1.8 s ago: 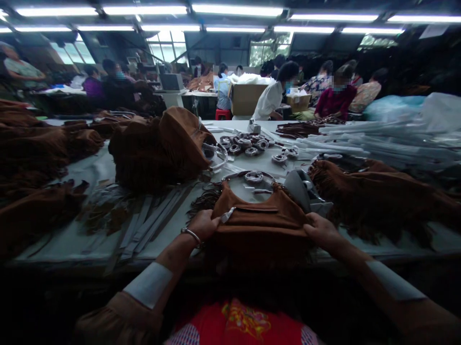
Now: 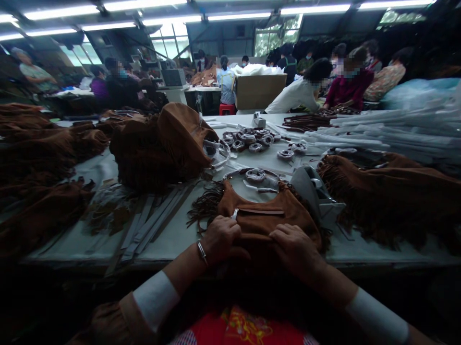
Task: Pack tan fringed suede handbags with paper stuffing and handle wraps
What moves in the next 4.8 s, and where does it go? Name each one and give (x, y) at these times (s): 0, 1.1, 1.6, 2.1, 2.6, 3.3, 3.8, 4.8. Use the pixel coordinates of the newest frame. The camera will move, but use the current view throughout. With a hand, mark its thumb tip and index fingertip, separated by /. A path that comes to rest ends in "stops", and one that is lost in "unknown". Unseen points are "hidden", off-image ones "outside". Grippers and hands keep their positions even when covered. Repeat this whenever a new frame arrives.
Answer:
left hand: (252, 261)/(237, 238) (273, 263)/(259, 250) (270, 258)/(257, 252) (271, 260)/(255, 250) (249, 256)/(234, 246) (264, 255)/(259, 238) (274, 269)/(258, 252) (227, 222)/(220, 231)
right hand: (271, 242)/(270, 245) (269, 240)/(277, 251) (308, 238)/(312, 244) (303, 243)/(305, 236) (285, 248)/(292, 257) (283, 241)/(291, 252) (283, 249)/(288, 255) (294, 238)/(304, 254)

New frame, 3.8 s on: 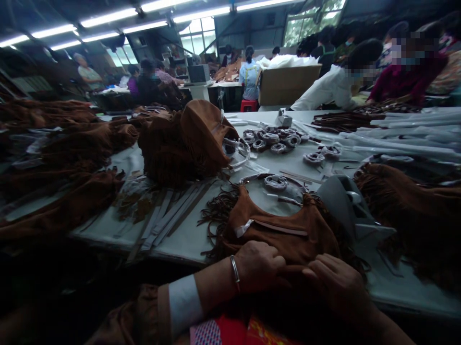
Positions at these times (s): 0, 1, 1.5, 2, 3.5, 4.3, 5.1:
tan fringed suede handbag: (277, 244) (278, 244) (273, 242) (274, 242) (273, 245) (268, 243) (273, 238)
left hand: (294, 293)/(276, 268) (244, 229)/(235, 237) (232, 221)/(226, 230) (230, 221)/(225, 231) (266, 264)/(257, 257) (245, 229)/(237, 229) (280, 273)/(265, 257)
right hand: (307, 271)/(313, 280) (322, 261)/(332, 282) (328, 267)/(338, 293) unknown

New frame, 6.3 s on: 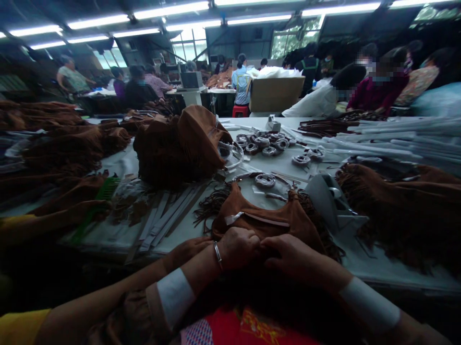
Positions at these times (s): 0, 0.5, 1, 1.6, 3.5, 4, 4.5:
tan fringed suede handbag: (267, 233) (265, 240) (267, 241) (261, 242) (268, 241) (266, 239) (263, 241)
left hand: (261, 254)/(255, 249) (240, 247)/(234, 237) (247, 243)/(241, 237) (217, 208)/(219, 212) unknown
right hand: (271, 263)/(265, 256) (281, 251)/(286, 254) (281, 250)/(288, 254) (253, 244)/(264, 248) stops

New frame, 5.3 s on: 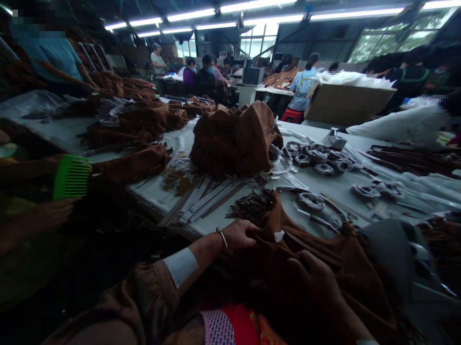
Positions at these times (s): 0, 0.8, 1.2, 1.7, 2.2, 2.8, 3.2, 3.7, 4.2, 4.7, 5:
tan fringed suede handbag: (303, 265) (305, 266) (302, 263) (303, 263) (304, 264) (304, 263) (307, 257) (310, 259) (312, 260) (309, 256) (307, 256)
left hand: (259, 248)/(267, 240) (245, 238)/(244, 237) (261, 234)/(255, 236) (259, 221)/(252, 228) (259, 217)/(253, 229) (256, 228)/(257, 224) (265, 234)/(261, 236) (270, 222)/(267, 222) (323, 288)/(320, 279) (322, 286)/(322, 284) (321, 285)/(320, 283)
right hand: (290, 260)/(295, 265) (291, 260)/(296, 267) (291, 261)/(296, 267) (297, 266)/(301, 269) (291, 262)/(299, 270) (291, 260)/(298, 268) (297, 261)/(305, 263) (344, 290)/(354, 300) (401, 302)/(390, 310) (375, 297)/(376, 294) (376, 274)/(380, 283)

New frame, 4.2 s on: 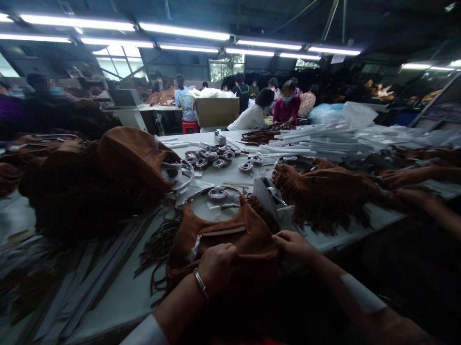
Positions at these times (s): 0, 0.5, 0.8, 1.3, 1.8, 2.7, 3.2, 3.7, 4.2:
left hand: (237, 268)/(233, 263) (237, 267)/(237, 264) (236, 267)/(235, 265) (236, 269)/(235, 267) (236, 275)/(234, 269) (190, 264)/(188, 266) (180, 264)/(178, 272) (184, 251)/(183, 248) (221, 271)/(220, 269)
right hand: (271, 235)/(273, 243) (266, 241)/(265, 238) (260, 225)/(266, 228) (261, 224)/(261, 222) (263, 245)/(269, 248) (262, 249)/(266, 249) (272, 245)/(272, 243) (271, 243)/(271, 244) (243, 269)/(238, 259)

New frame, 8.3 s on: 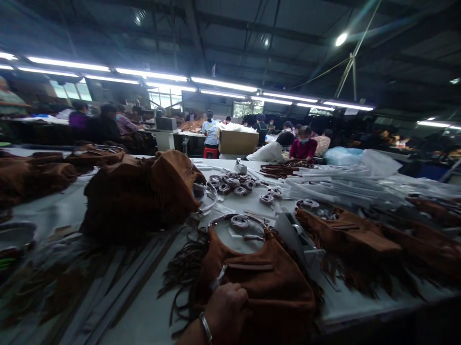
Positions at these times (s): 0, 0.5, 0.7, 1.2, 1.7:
tan fringed suede handbag: (254, 286) (251, 279) (249, 278) (245, 275) (254, 293)
folded white paper strip: hidden (293, 201) (285, 198) (251, 267) (261, 299)
left hand: (247, 316)/(244, 309) (241, 308)/(244, 307) unknown

